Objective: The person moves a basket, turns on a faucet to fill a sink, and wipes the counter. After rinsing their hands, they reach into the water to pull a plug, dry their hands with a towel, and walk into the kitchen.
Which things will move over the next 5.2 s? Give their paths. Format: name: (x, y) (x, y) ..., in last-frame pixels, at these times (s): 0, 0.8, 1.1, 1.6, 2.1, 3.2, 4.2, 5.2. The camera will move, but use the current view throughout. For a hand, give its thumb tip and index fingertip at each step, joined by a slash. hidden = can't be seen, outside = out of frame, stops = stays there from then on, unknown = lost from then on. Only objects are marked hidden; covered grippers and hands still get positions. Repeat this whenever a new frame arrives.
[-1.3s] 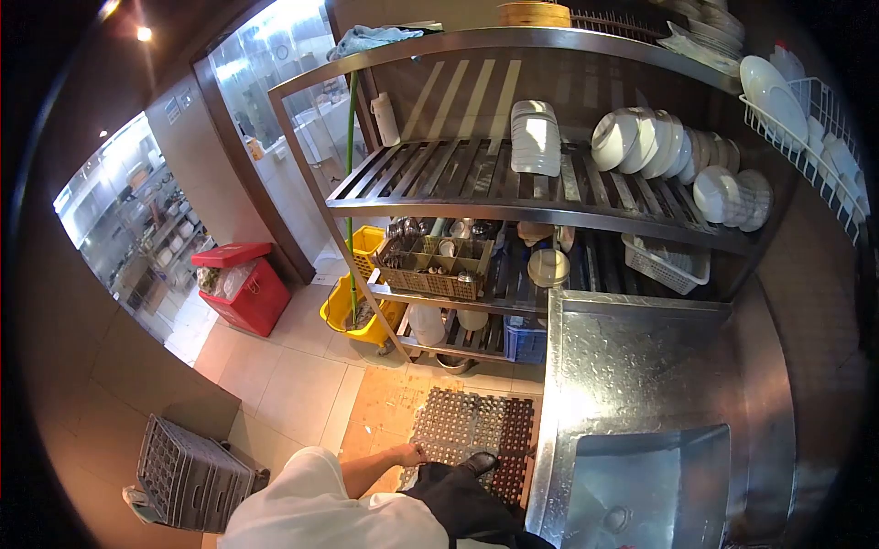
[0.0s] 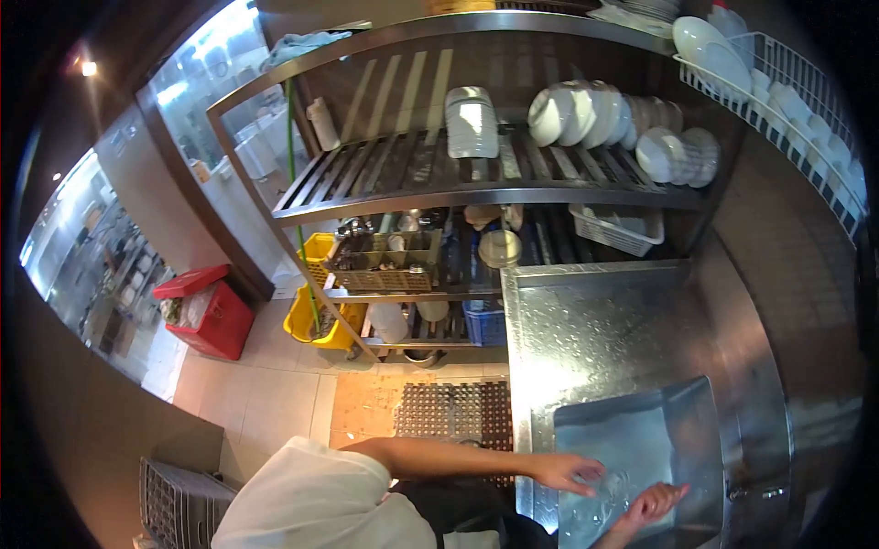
left hand: (588, 491)/(596, 478) (662, 505)/(651, 510) (660, 480)/(641, 495) (621, 516)/(618, 504) (342, 451)/(348, 440) (225, 436)/(230, 441) (160, 348)/(163, 351) (113, 307)/(114, 307)
right hand: (687, 486)/(666, 507) (664, 504)/(661, 491) (646, 510)/(654, 497) (608, 544)/(617, 533) (485, 474)/(491, 460) (278, 355)/(284, 356) (202, 334)/(207, 336) (127, 305)/(128, 305)

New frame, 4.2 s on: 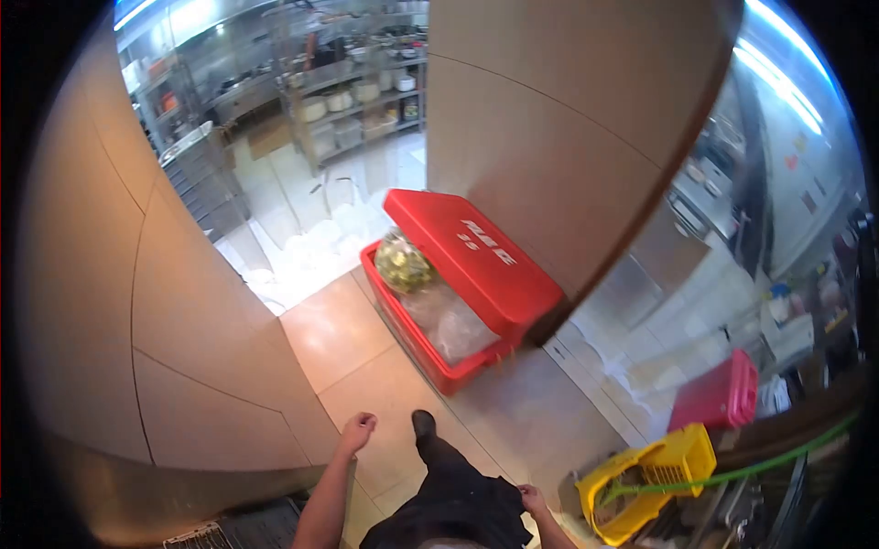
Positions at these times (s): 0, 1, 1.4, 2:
clear plastic strip curtain: (295, 144) (295, 144) (246, 86) (337, 56)
left hand: (372, 420)/(373, 420) (272, 160)/(276, 157) (295, 83)/(299, 79) (263, 62)/(259, 61)
right hand: (513, 489)/(514, 488) (312, 180)/(314, 181) (297, 109)/(300, 110) (355, 56)/(364, 49)

